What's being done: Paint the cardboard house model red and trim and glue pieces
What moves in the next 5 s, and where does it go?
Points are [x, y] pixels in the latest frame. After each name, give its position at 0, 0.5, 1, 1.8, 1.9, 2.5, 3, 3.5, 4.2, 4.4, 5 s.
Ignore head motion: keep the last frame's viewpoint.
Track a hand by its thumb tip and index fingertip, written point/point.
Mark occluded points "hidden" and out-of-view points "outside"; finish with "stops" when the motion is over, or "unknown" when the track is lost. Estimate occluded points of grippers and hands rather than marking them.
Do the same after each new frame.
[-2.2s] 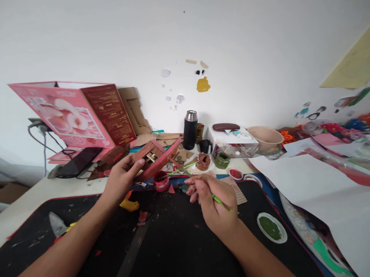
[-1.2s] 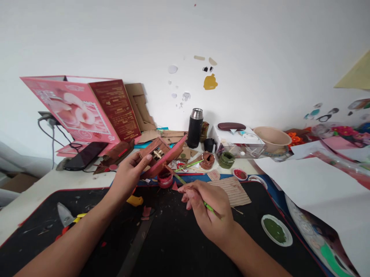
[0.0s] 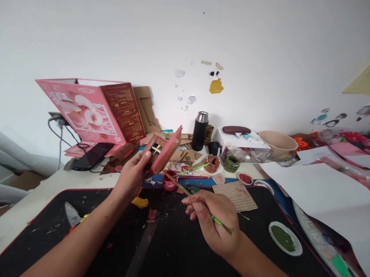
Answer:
green-handled paintbrush: [197, 202] [204, 197] [204, 195] [197, 202] [196, 204] [194, 203] [193, 202] [186, 208] [187, 206] [191, 202] [186, 207]
left hand: [155, 150]/[154, 159] [159, 153]/[157, 156] [163, 158]/[162, 156] [160, 152]/[157, 158] [160, 153]/[157, 158] [159, 153]/[157, 157] [158, 152]/[157, 157] [159, 152]/[157, 155] [159, 152]/[157, 154] stops
right hand: [196, 201]/[184, 205] [204, 196]/[189, 201] [204, 195]/[190, 200] [194, 202]/[184, 206] [192, 203]/[182, 207] [188, 205]/[178, 207] [186, 205]/[177, 207] [182, 208]/[173, 211] [183, 206]/[174, 209] [186, 201]/[177, 205] [180, 208]/[172, 212]

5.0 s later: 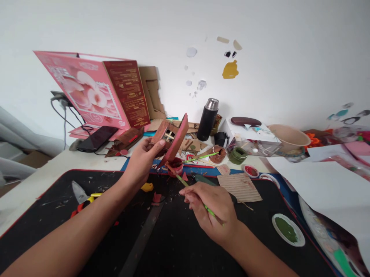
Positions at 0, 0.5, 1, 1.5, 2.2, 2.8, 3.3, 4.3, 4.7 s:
right hand: [188, 194]/[180, 197] [194, 189]/[185, 192] [193, 189]/[185, 191] [191, 192]/[182, 194] [185, 198]/[177, 200] [185, 198]/[175, 201] [190, 193]/[180, 196] [188, 196]/[179, 199] [192, 191]/[183, 194]

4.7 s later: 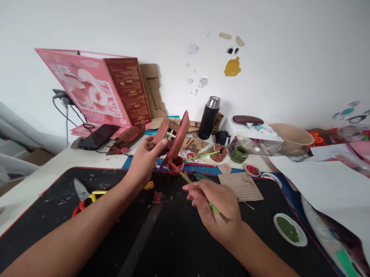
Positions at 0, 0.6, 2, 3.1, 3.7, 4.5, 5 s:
red cardboard house model: [172, 137] [172, 137] [168, 137] [173, 138] [177, 141] [178, 144] [179, 144]
green-handled paintbrush: [198, 191] [195, 193] [202, 190] [215, 181] [227, 175] [237, 171] [240, 168]
right hand: [192, 189]/[184, 192] [188, 192]/[180, 197] [196, 188]/[186, 191] [210, 179]/[198, 181] [224, 169]/[210, 176] [234, 164]/[220, 168] [238, 165]/[223, 168]

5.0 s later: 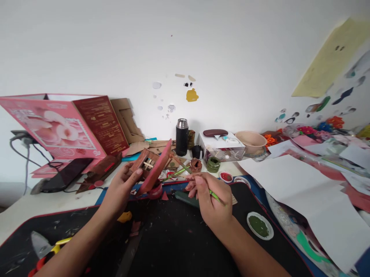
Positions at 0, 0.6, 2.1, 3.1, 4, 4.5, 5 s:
red cardboard house model: [151, 167] [136, 154] [136, 164] [132, 160] [128, 162] stops
green-handled paintbrush: [198, 180] [197, 186] [192, 197] [205, 189] [223, 159] [220, 161] [206, 170]
left hand: [145, 166]/[144, 162] [132, 163]/[118, 151] [134, 171]/[131, 155] [130, 167]/[124, 157] [123, 171]/[116, 160] stops
right hand: [196, 177]/[185, 182] [192, 184]/[180, 188] [185, 195]/[175, 200] [196, 177]/[183, 187] [215, 154]/[207, 165] [208, 153]/[205, 163] unknown

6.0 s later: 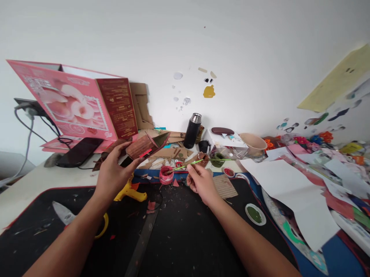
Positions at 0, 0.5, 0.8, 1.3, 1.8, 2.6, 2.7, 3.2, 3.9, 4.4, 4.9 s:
red cardboard house model: [146, 146] [147, 147] [146, 147] [145, 146] [147, 148] [151, 150] [150, 151] [151, 150] [150, 149] [143, 142] [118, 132]
green-handled paintbrush: [186, 166] [207, 156] stops
small red paint jar: [166, 175] [166, 175] [167, 175] [166, 172] [192, 164] stops
left hand: [142, 156]/[132, 144] [141, 157]/[133, 144] [141, 157]/[132, 144] [139, 157]/[131, 144] [141, 158]/[135, 144] [144, 160]/[138, 146] [145, 160]/[139, 146] [146, 160]/[137, 146] [144, 160]/[135, 146] [138, 154]/[124, 141] [118, 148]/[95, 135]
right hand: [187, 162]/[188, 174] [169, 182]/[180, 182] [163, 185]/[170, 180] [162, 179]/[170, 177] [189, 168]/[196, 169] [188, 167]/[195, 167] [189, 168]/[195, 168] [195, 168]/[195, 170] [191, 187]/[191, 183] [166, 204]/[163, 202] [125, 229]/[132, 213]

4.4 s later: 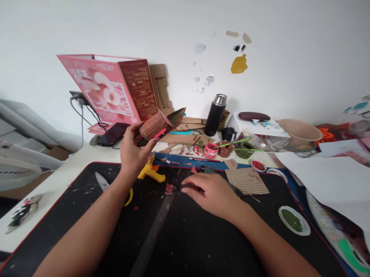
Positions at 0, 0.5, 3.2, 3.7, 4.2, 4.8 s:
red cardboard house model: [161, 125] [137, 113] hidden [131, 103] [151, 116] [170, 128]
scissors with red and yellow handles: [106, 187] [106, 187] [130, 170] [175, 165] [195, 162] [201, 156]
left hand: [157, 137]/[144, 123] [137, 128]/[118, 116] unknown
right hand: [182, 188]/[180, 186] [144, 203]/[152, 191] [115, 170]/[131, 170] [172, 169]/[171, 166] [187, 159]/[190, 168] [191, 155]/[192, 163]

